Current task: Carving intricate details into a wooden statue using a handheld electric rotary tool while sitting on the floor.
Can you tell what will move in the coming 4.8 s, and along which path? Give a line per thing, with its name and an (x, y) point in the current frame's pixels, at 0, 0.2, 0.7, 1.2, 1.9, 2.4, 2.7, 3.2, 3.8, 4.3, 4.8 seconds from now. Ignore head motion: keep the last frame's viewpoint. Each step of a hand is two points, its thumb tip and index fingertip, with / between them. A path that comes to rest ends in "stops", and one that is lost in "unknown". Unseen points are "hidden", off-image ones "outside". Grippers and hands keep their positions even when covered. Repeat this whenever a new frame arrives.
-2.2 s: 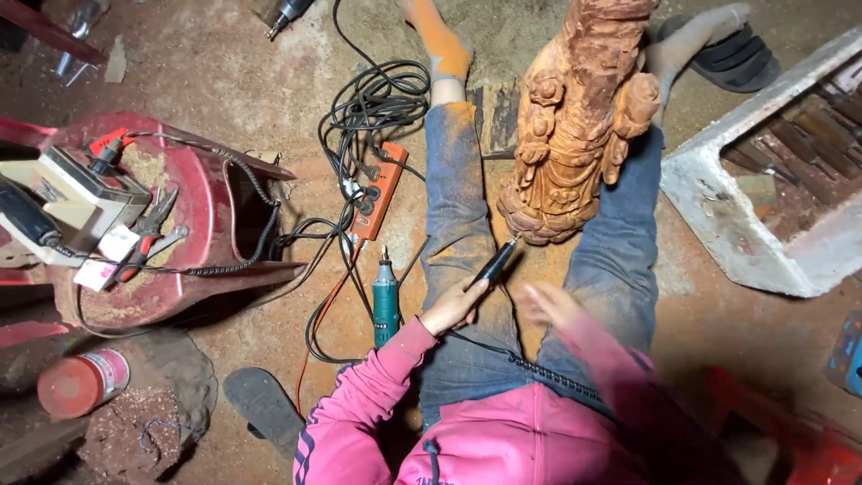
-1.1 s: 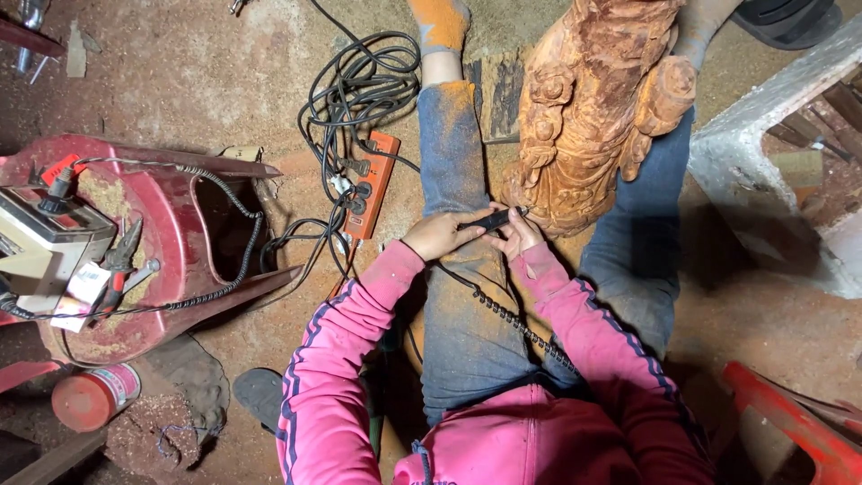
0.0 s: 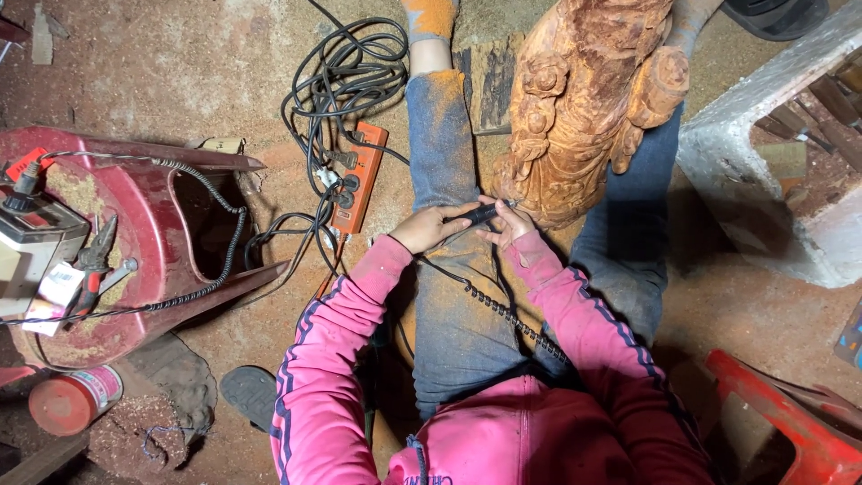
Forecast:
left hand: (467, 225)/(475, 208) (467, 226)/(474, 210) (464, 225)/(472, 210) (463, 227)/(472, 211) (460, 224)/(470, 208) (460, 225)/(469, 210) (473, 243)/(476, 226) (475, 242)/(478, 220) (472, 236)/(475, 220) (461, 235)/(469, 218) (457, 214)/(467, 197)

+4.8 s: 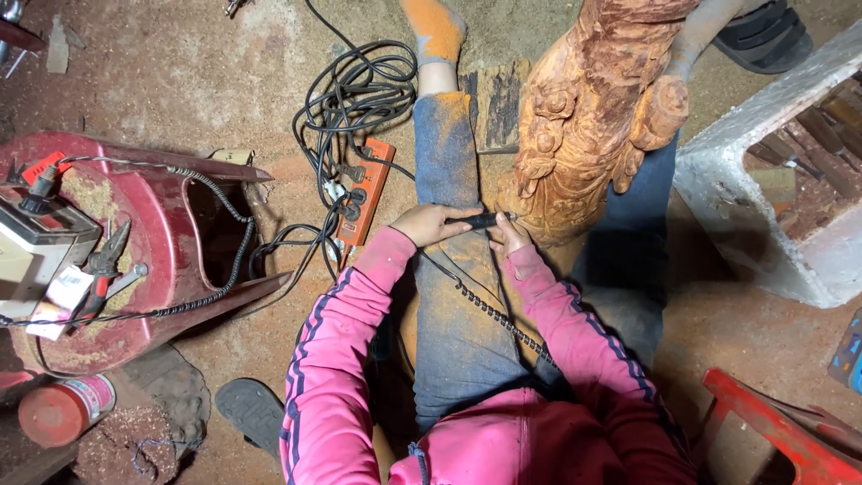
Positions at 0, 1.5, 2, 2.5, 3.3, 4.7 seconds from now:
left hand: (466, 229)/(475, 214) (477, 247)/(484, 232) (464, 238)/(472, 220) (466, 218)/(476, 201) (464, 219)/(474, 205) (468, 236)/(472, 221)

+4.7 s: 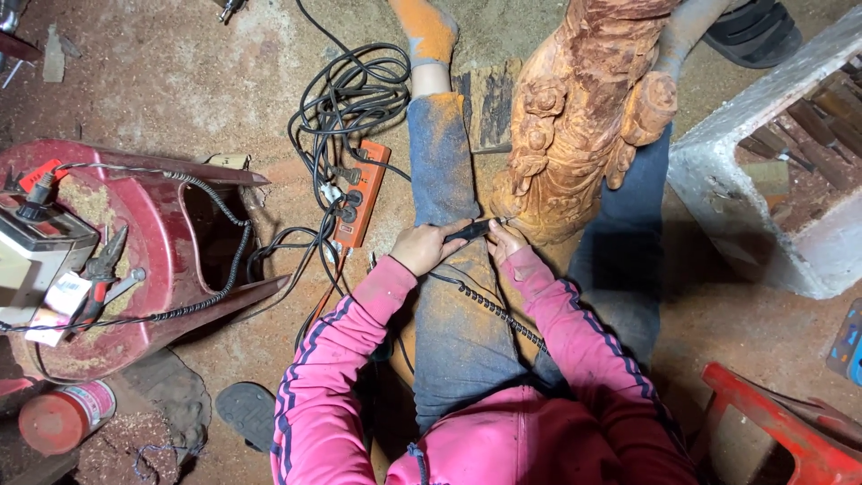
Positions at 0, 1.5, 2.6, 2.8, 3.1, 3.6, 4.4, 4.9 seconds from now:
black rotary carving handpiece: (469, 232) (472, 233) (506, 292) (520, 289) (555, 282) (563, 279) (568, 280) (566, 296)
left hand: (461, 241)/(465, 226) (466, 243)/(470, 231) (500, 298)/(504, 293) (524, 292)/(527, 294) (567, 286)/(569, 291) (577, 281)/(583, 286) (585, 283)/(585, 288) (583, 307)/(577, 305)
right hand: (484, 216)/(480, 216) (488, 213)/(484, 217) (507, 245)/(495, 259) (507, 238)/(497, 255) (526, 234)/(522, 250) (536, 232)/(531, 246) (541, 229)/(523, 250) (543, 246)/(527, 259)

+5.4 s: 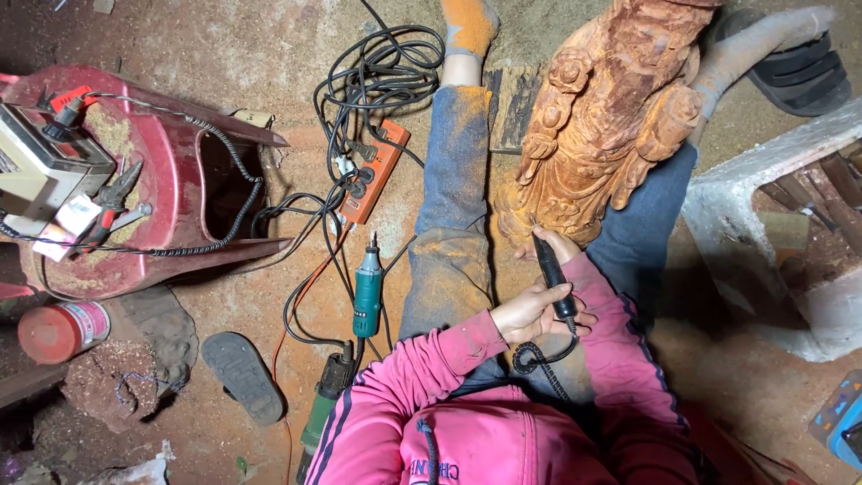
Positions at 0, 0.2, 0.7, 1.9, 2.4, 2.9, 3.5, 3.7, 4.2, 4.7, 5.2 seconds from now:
black rotary carving handpiece: (554, 276) (553, 277) (552, 278) (546, 281) (539, 278) (532, 278) (522, 276) (522, 274) (516, 270) (495, 259) (484, 248)
left hand: (568, 284)/(561, 282) (568, 285)/(561, 282) (567, 286)/(562, 284) (559, 290)/(556, 291) (549, 288)/(548, 289) (540, 292)/(540, 290) (530, 290)/(529, 285) (528, 288)/(527, 283) (522, 283)/(522, 279) (494, 262)/(497, 270) (484, 249)/(484, 262)
right hand: (541, 221)/(520, 246) (536, 222)/(517, 245) (536, 224)/(518, 249) (533, 231)/(516, 252) (532, 223)/(529, 250) (530, 226)/(520, 252) (524, 224)/(507, 243) (523, 222)/(506, 241) (515, 220)/(504, 241) (512, 218)/(499, 232) (501, 208)/(497, 223)

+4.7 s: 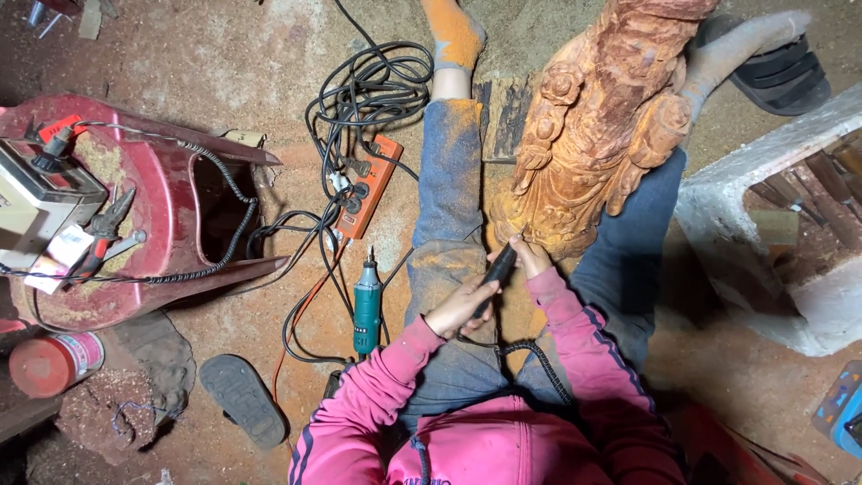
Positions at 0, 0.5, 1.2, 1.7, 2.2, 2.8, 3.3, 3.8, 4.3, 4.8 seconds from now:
black rotary carving handpiece: (494, 276) (482, 265) (476, 247) (474, 240) (473, 229) (471, 236) (470, 233) (470, 239) (485, 254) (523, 313)
left hand: (494, 280)/(496, 287) (482, 267)/(483, 279) (474, 253)/(468, 264) (471, 246)/(462, 256) (469, 233)/(465, 241) (465, 242)/(463, 249) (466, 239)/(464, 247) (465, 244)/(462, 254) (485, 261)/(480, 268) (530, 325)/(530, 321)
right hand: (508, 233)/(497, 248) (498, 225)/(494, 239) (505, 221)/(488, 229) (504, 219)/(480, 223) (511, 218)/(490, 218) (502, 219)/(488, 220) (503, 216)/(490, 223) (496, 217)/(487, 226) (514, 233)/(502, 234) (513, 271)/(518, 287)

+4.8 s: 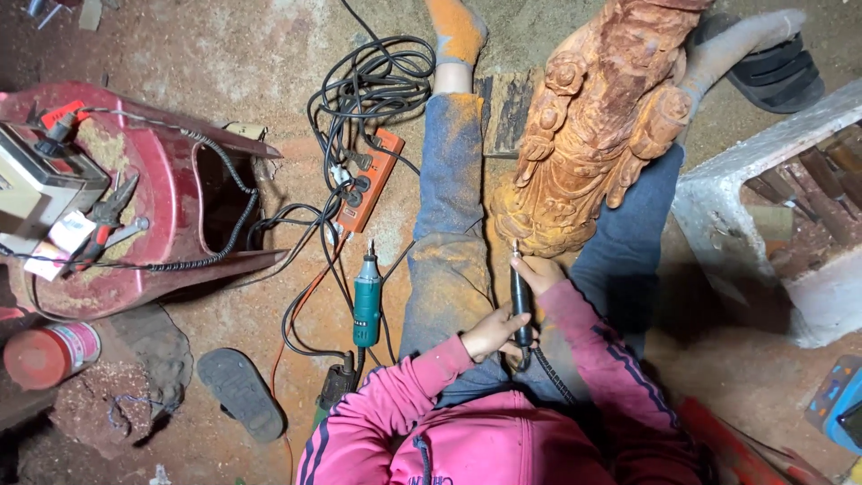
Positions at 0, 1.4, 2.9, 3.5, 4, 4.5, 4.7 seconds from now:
black rotary carving handpiece: (520, 302) (477, 238) (474, 235) (486, 262) (508, 267) stops
left hand: (527, 313)/(528, 310) (478, 241)/(490, 219) (477, 239)/(488, 220) (490, 270)/(498, 241) (512, 278)/(516, 246) (509, 278)/(511, 245) (506, 276)/(509, 243)
right hand: (510, 260)/(515, 277) (496, 213)/(492, 222) (492, 215)/(489, 217) (503, 229)/(491, 232) (522, 231)/(502, 236) stops

